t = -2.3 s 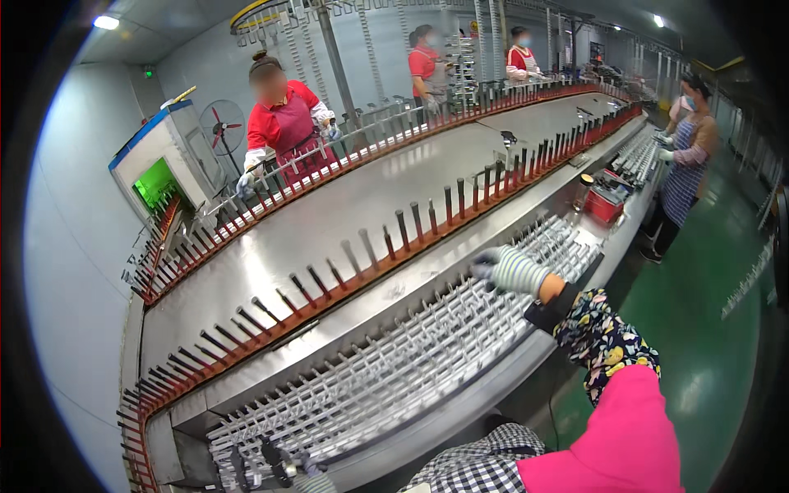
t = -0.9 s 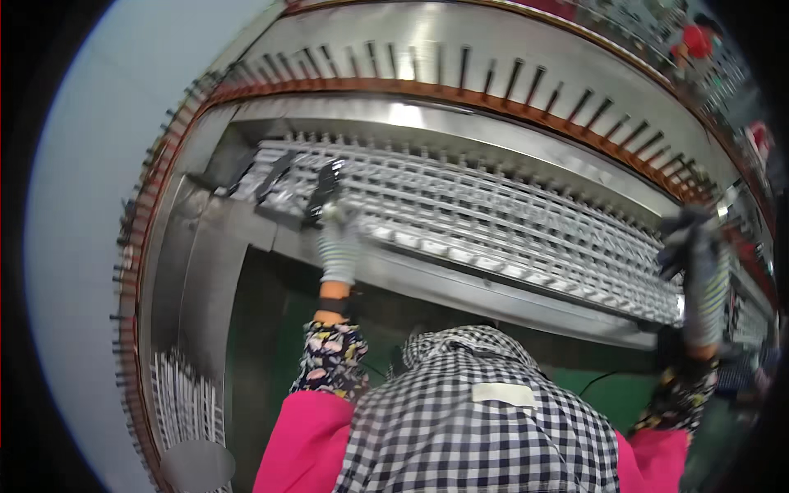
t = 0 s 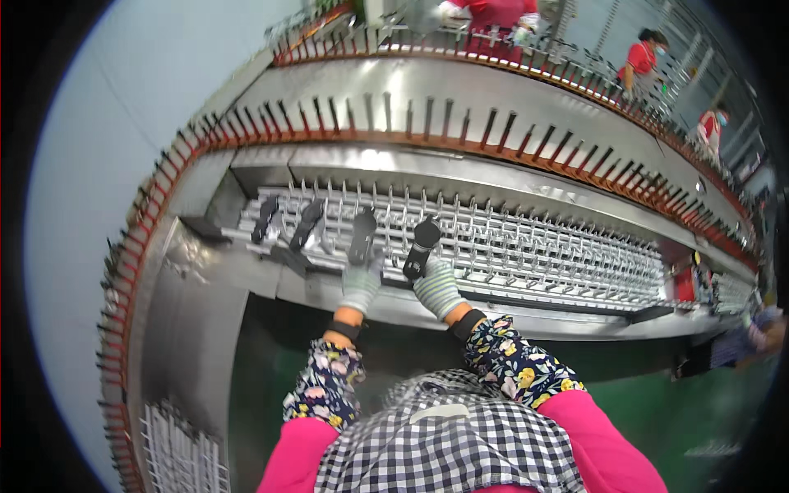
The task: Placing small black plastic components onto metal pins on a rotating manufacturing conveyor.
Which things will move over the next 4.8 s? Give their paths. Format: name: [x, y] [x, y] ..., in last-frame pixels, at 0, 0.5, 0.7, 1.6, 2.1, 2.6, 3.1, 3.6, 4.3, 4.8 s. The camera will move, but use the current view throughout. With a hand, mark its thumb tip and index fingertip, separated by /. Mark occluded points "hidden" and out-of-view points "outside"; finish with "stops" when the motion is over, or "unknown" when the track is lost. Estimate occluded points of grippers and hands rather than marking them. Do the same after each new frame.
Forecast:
black plastic component on clip: [423, 245] [440, 225] stops
black plastic component on clip: hidden [710, 185] [710, 185] [683, 161] [554, 278] [465, 234] [481, 236] stops
black plastic component on clip: hidden [756, 227] [756, 227] [756, 227] [756, 227] [756, 227] [756, 227] [756, 227] [679, 182] [725, 198]
long metal rod with pins: [462, 283] [462, 283] [462, 283] [462, 283] [462, 283] [515, 284] [593, 288] [585, 301] [546, 306] [536, 302]
left hand: [381, 260]/[369, 248] [416, 275]/[406, 259] [394, 266]/[391, 267] [512, 325]/[502, 319] [560, 284]/[557, 282] [452, 279]/[441, 273] [435, 268]/[423, 258] [665, 262]/[657, 240] [642, 189]/[634, 181] [680, 209]/[676, 203]
right hand: [415, 273]/[415, 255] [488, 328]/[486, 309] [621, 271]/[619, 257] [667, 181]/[666, 176] [600, 319]/[604, 280] [596, 302]/[600, 290] [645, 287]/[648, 275] [674, 294]/[675, 296] [666, 301]/[668, 296] [684, 296]/[686, 287]

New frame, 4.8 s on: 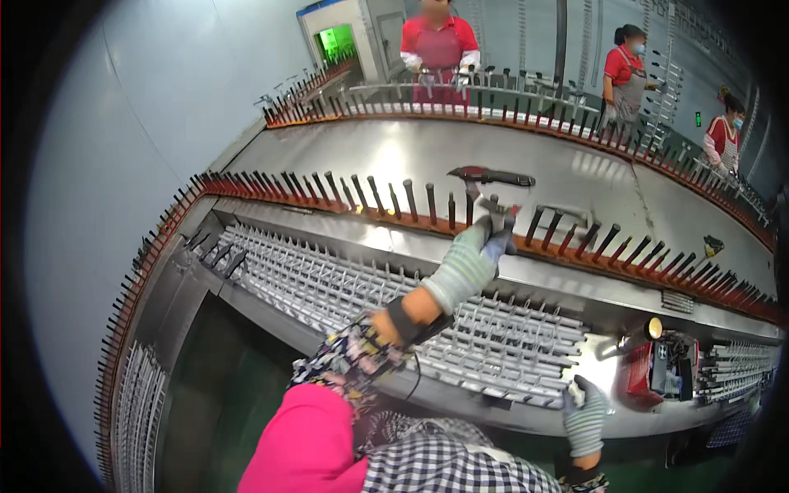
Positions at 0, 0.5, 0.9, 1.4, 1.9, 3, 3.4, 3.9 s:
black plastic component on clip: [491, 176] [308, 319] [232, 357] [282, 452] outside [482, 381] [373, 291] [380, 300]
black plastic component on gold clip: [713, 244] [713, 244] [713, 244] [713, 244] [713, 244] [713, 244] [713, 244] [613, 201]
left hand: [503, 235]/[509, 225] [375, 370]/[395, 359] [292, 389]/[298, 360] [345, 441]/[369, 401] [415, 456]/[436, 412] [471, 392]/[470, 388] [386, 309]/[380, 314] [386, 334]/[375, 325]
right hand: [564, 391]/[574, 377] [357, 354]/[371, 345] [308, 370]/[313, 370] [350, 421]/[352, 421] [415, 447]/[405, 441] [489, 415]/[496, 392] [567, 331]/[570, 314] [590, 232]/[596, 236]

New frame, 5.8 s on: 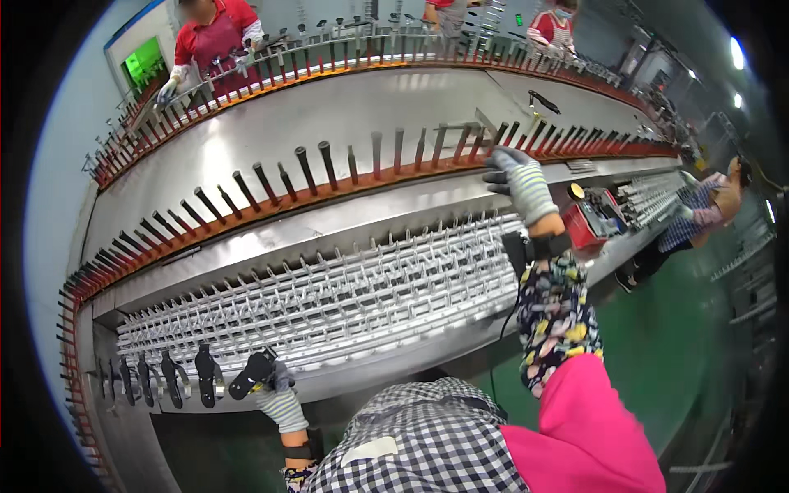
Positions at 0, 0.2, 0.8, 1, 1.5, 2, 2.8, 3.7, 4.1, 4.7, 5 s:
black plastic component on gold clip: [253, 373] [263, 394] [262, 377] [257, 381] [278, 368] [284, 363] stops
black plastic component on gold clip: [544, 101] [516, 111] [545, 172] [461, 335] [351, 326] [339, 339] [332, 383] [306, 352] [325, 342] [347, 327] [349, 332]
black plastic component on clip: hidden hidden hidden hidden hidden hidden [583, 123] hidden hidden [416, 304] [411, 305]
long metal rod with pins: [333, 367] [352, 383] [320, 372] [321, 372] [313, 360] [326, 359] [354, 377] [320, 358] [346, 362] [334, 356] [332, 358]
left hand: [276, 369]/[272, 366] [277, 391]/[276, 387] [286, 362]/[276, 363] [284, 374]/[274, 370] [307, 352]/[294, 351] [306, 350]/[299, 354] [311, 376]/[298, 376] [326, 359]/[320, 358] [352, 362]/[338, 347] [368, 352]/[355, 343] [367, 357]/[358, 345]
right hand: [495, 160]/[492, 155] [510, 153]/[513, 142] [496, 213]/[484, 206] [416, 362]/[406, 353] [345, 357]/[342, 342] [380, 379]/[373, 359] [580, 166]/[577, 164] [648, 177]/[641, 172] [575, 298]/[568, 280] [397, 334]/[398, 331] [404, 335]/[403, 330]

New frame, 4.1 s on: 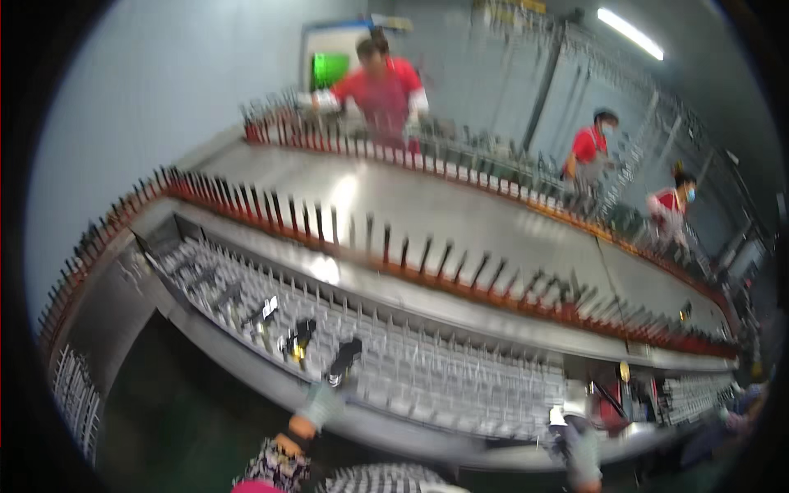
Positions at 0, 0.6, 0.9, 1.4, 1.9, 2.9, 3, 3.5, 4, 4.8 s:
black plastic component on gold clip: [344, 360] [370, 359] [369, 362] [437, 382] stops
black plastic component on clip: hidden [430, 372] [425, 372] [411, 387] [411, 387] [413, 368] [420, 369] [437, 381] [480, 392] [480, 392]
black plastic component on gold clip: [685, 311] [685, 311] [685, 311] [685, 311] [685, 311] [599, 386] [545, 384] [475, 397] [459, 404] [459, 404]
black plastic component on clip: hidden hidden hidden [705, 330] [705, 330] [705, 330] [705, 330] [705, 330] [705, 330] [661, 309]
long metal rod with pins: [345, 388] [341, 377] [338, 377] [353, 385] [356, 396] [375, 390] [372, 388] [387, 392] [414, 410] [386, 418]
left hand: [350, 391]/[347, 375] [368, 392]/[363, 380] [365, 395]/[364, 381] [351, 380]/[349, 371] [379, 393]/[369, 384] [401, 394]/[398, 385] [405, 393]/[401, 386] [426, 403]/[416, 400] [444, 431]/[440, 418] [419, 413]/[412, 406]
right hand: [557, 436]/[560, 421] [401, 390]/[403, 389] [405, 396]/[406, 392] [405, 415]/[410, 401] [626, 348]/[626, 346] [581, 406]/[578, 397] [507, 403]/[500, 397] [461, 415]/[463, 407] [633, 439]/[634, 435] [643, 316]/[644, 316]

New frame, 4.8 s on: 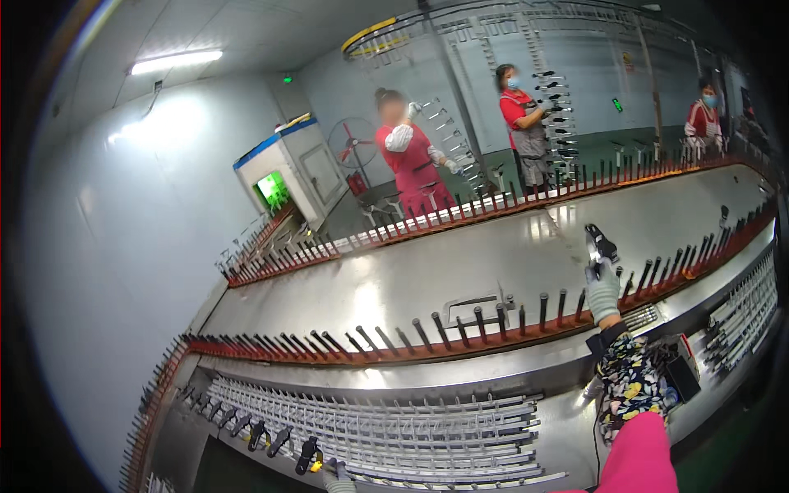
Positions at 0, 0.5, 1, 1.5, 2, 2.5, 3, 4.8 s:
black plastic component on gold clip: [308, 455] [308, 455] [350, 446] [331, 448] stops
black plastic component on clip: [600, 243] [601, 377] [377, 459] [368, 454] [368, 454] [368, 454] [368, 454] [385, 456]
black plastic component on clip: [724, 213] [724, 213] [724, 213] [724, 213] [724, 213] [724, 213] [724, 213] [527, 241]
long metal rod with pins: [302, 468] [312, 462] [329, 458] [326, 457] [327, 464] [325, 460] [336, 464] [354, 472]
left hand: [338, 466]/[332, 460] [351, 457]/[346, 450] [386, 462]/[386, 455] [376, 460]/[375, 458] [382, 482]/[364, 466] [370, 471]/[345, 462] [384, 469]/[358, 462] [414, 481]/[396, 473]
right hand: [589, 267]/[594, 265] [600, 391]/[600, 380] [405, 468]/[408, 463] [406, 478]/[409, 467] [631, 454]/[657, 386] [703, 348]/[697, 341] [699, 346]/[706, 315] [518, 268]/[516, 265]

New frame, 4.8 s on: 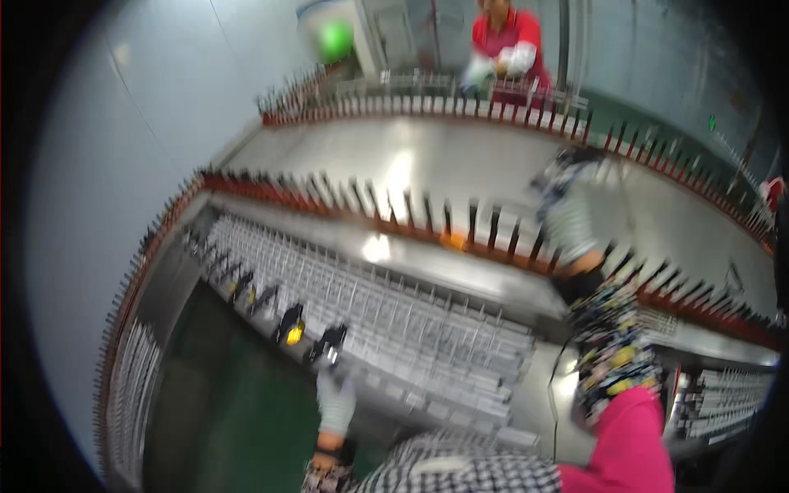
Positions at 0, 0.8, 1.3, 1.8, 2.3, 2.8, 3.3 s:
black plastic component on clip: [327, 345] [361, 347] [351, 344] stops
black plastic component on clip: [573, 160] [423, 382] [392, 375] [396, 376] [418, 366] [443, 359] [467, 346]
black plastic component on clip: hidden hidden hidden [712, 233] [509, 397] [479, 392] hidden
long metal rod with pins: [296, 351] [304, 344] [306, 348] [337, 351] [339, 341] [331, 330] [347, 317]
left hand: [352, 379]/[338, 363] [374, 374]/[376, 369] [356, 382]/[350, 369] [423, 392]/[420, 382] [423, 386]/[426, 378] [440, 382]/[433, 374] [325, 317]/[334, 309]
right hand: [551, 186]/[550, 181] [400, 395]/[401, 389] [604, 382]/[609, 368] [688, 258]/[687, 257] [474, 417]/[471, 395] [471, 393]/[471, 396] [447, 391]/[466, 382]

